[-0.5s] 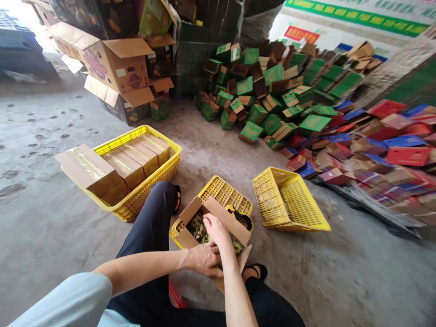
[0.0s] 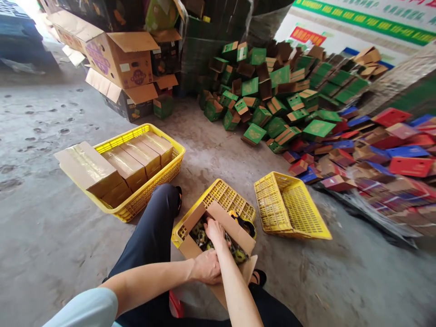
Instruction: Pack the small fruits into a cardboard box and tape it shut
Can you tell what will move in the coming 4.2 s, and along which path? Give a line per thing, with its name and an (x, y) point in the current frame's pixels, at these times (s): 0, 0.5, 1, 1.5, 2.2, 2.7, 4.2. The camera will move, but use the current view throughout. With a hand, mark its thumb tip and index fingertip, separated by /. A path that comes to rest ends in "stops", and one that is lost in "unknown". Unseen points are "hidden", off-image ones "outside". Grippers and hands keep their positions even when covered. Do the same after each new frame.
wrapped pack of small yellow-green fruits: (204, 229) (205, 225) (226, 238) (236, 257) (229, 256) (223, 253) (221, 249)
right hand: (206, 224)/(205, 222) (214, 222)/(210, 222) (239, 241)/(238, 242) (221, 254)/(218, 245) (240, 258)/(237, 254) (228, 247)/(225, 238) (215, 270)/(231, 247)

